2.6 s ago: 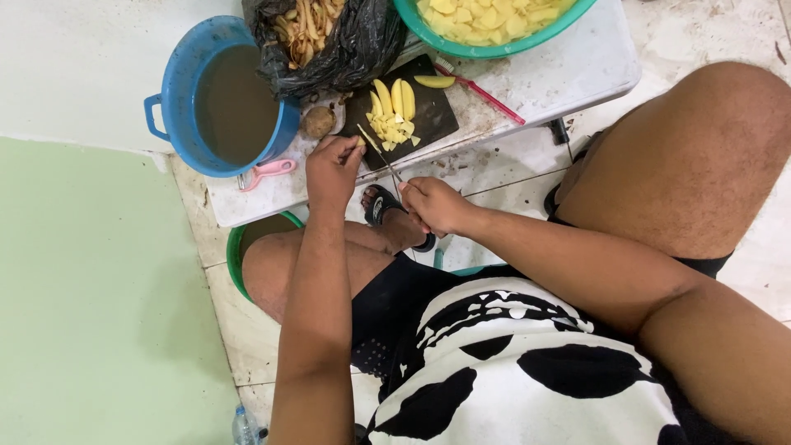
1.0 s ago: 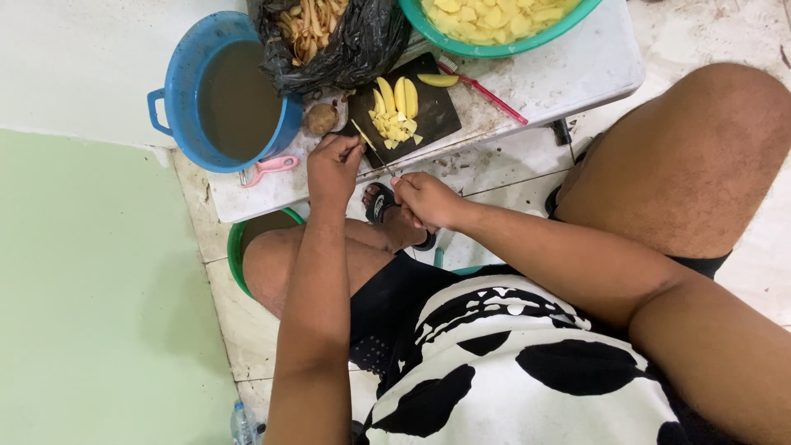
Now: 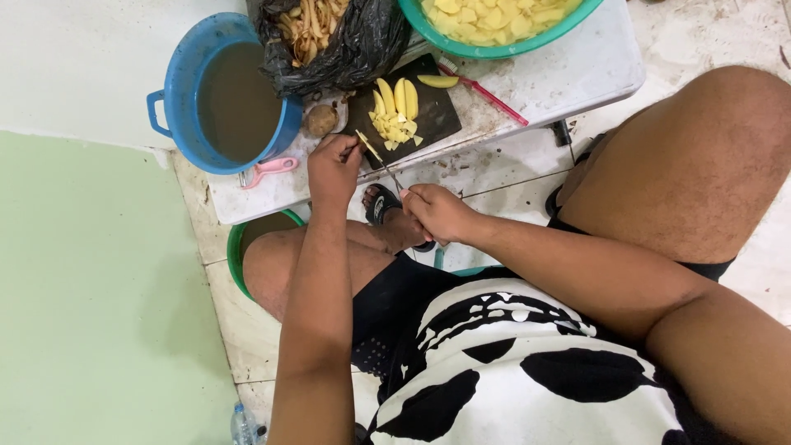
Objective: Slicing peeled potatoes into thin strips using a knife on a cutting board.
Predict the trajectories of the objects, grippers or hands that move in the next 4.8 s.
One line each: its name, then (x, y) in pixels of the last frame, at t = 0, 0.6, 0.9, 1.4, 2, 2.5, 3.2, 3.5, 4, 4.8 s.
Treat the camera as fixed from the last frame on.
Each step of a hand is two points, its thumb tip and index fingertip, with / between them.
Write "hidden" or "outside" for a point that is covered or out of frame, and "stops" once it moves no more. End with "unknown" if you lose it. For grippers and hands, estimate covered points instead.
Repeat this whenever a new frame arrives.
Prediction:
kitchen knife: (391, 174) (384, 163) (389, 158) (399, 151) (423, 142) (430, 136) (443, 127) (430, 105) (388, 175) (393, 176)
pile of chopped potato pieces: (395, 130) (395, 130) (395, 130) (392, 124) (378, 102) (389, 113) (403, 129) (391, 126) stops
left hand: (355, 145)/(356, 139) (358, 145)/(359, 141) (361, 142)/(359, 138) (355, 136)/(355, 130) (405, 148)/(400, 114) (413, 148)/(406, 105) (420, 152)/(398, 100) (359, 126)/(348, 95) (360, 145)/(356, 138) (359, 147)/(359, 148)
right hand: (414, 201)/(406, 217) (407, 188)/(400, 204) (410, 183)/(401, 200) (419, 177)/(413, 195) (429, 164)/(438, 157) (436, 156)/(443, 148) (469, 155)/(474, 144) (447, 154)/(451, 140) (412, 196)/(409, 216) (411, 189)/(417, 213)

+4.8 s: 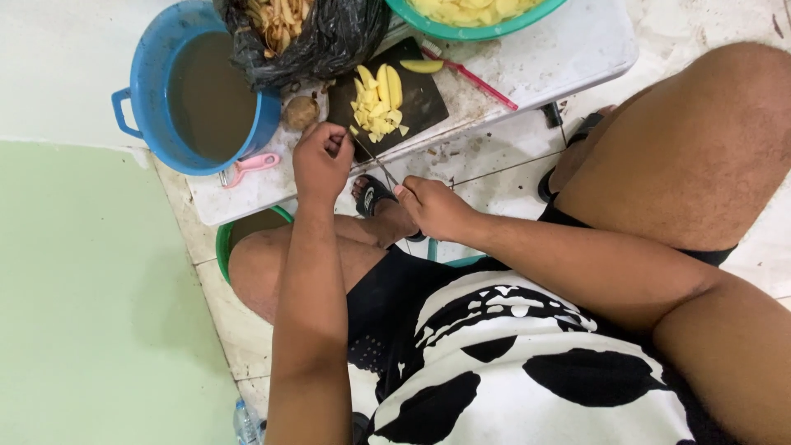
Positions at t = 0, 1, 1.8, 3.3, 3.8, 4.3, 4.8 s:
kitchen knife: (383, 169) (385, 170) (379, 161) (380, 159) (385, 168) (382, 165) (403, 135)
left hand: (345, 139)/(346, 140) (350, 142)/(348, 146) (349, 143)/(349, 146) (348, 143)/(349, 145) (347, 142)/(350, 144) (347, 140)/(349, 141) (353, 129)/(353, 119)
right hand: (403, 183)/(410, 207) (408, 187)/(413, 208) (398, 176)/(405, 199) (404, 180)/(403, 203) (409, 188)/(410, 209) (408, 186)/(403, 203) (423, 161)/(439, 171)

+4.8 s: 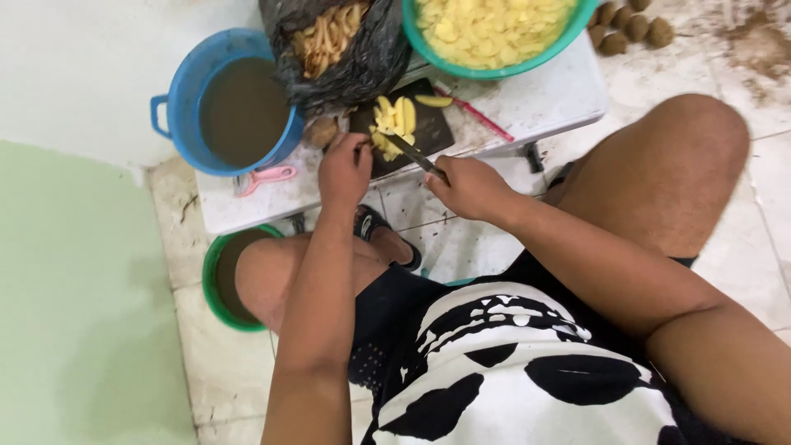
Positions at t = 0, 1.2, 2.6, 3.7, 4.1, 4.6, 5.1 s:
kitchen knife: (414, 155) (450, 125) (436, 145) (434, 142) (428, 147) (402, 159) (416, 141)
peeled potato wedge: hidden hidden (373, 122) (362, 116) (377, 124) (344, 124) (359, 130)
pile of chopped potato pieces: (386, 141) (396, 141) (396, 141) (396, 141) (396, 141) (396, 141) (406, 129)
left hand: (367, 149)/(367, 142) (374, 110)/(367, 115) (364, 128)/(365, 111) (364, 132)/(358, 121) (378, 147)/(373, 128) (349, 144)/(344, 132) (355, 145)/(352, 149)
right hand: (431, 177)/(442, 189) (472, 158)/(475, 147) (463, 175)/(465, 169) (468, 181)/(463, 155) (461, 188)/(458, 163) (437, 188)/(429, 166) (443, 175)/(439, 149)

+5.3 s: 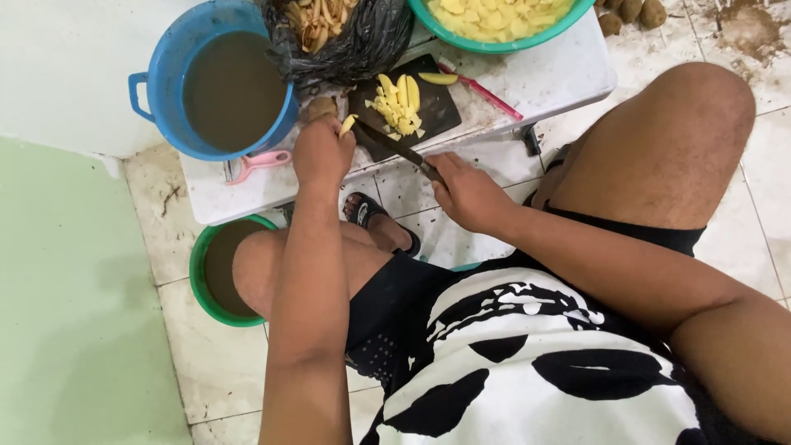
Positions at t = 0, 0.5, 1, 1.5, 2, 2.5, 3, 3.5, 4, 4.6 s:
kitchen knife: (403, 151) (410, 141) (402, 151) (401, 161) (399, 164) (396, 167) stops
peeled potato wedge: (347, 125) (354, 133) (361, 130) (363, 140) (362, 136) (361, 139) (361, 134) stops
pile of chopped potato pieces: (398, 116) (401, 115) (404, 119) (416, 114) stops
left hand: (346, 132)/(341, 139) (353, 142)/(342, 130) (359, 137)/(357, 121) (364, 136)/(359, 120) (361, 140)/(357, 133) (363, 141)/(360, 128) (360, 134)/(361, 131) stops
right hand: (435, 181)/(425, 157) (447, 171)/(431, 162) (422, 180)/(420, 199) (420, 190)/(420, 209) (419, 193)/(415, 212) (416, 196)/(414, 215) (415, 199)/(413, 218) (411, 197)/(409, 216) (406, 188)/(403, 208) (408, 195)/(405, 215)

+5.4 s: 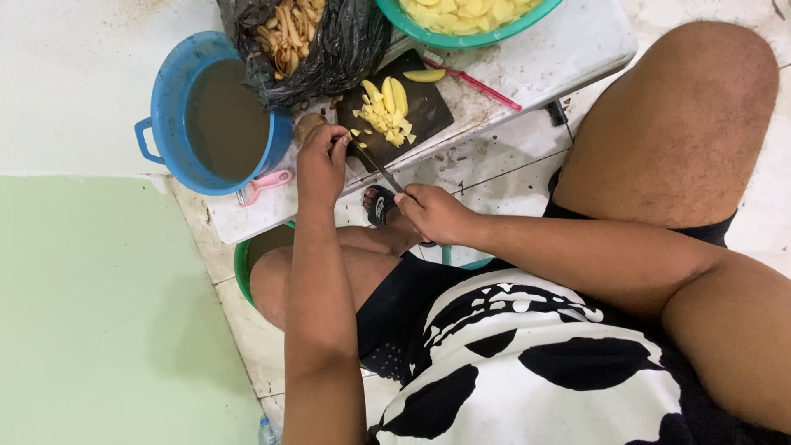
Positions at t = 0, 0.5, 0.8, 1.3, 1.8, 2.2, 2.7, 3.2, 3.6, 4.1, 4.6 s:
right hand: (406, 198)/(409, 218) (394, 185)/(400, 206) (397, 184)/(400, 205) (400, 195)/(404, 216) (398, 185)/(400, 206) (401, 196)/(405, 215) (399, 194)/(403, 215) (402, 187)/(404, 204) (406, 197)/(405, 215) (395, 184)/(397, 203) (407, 198)/(406, 218)

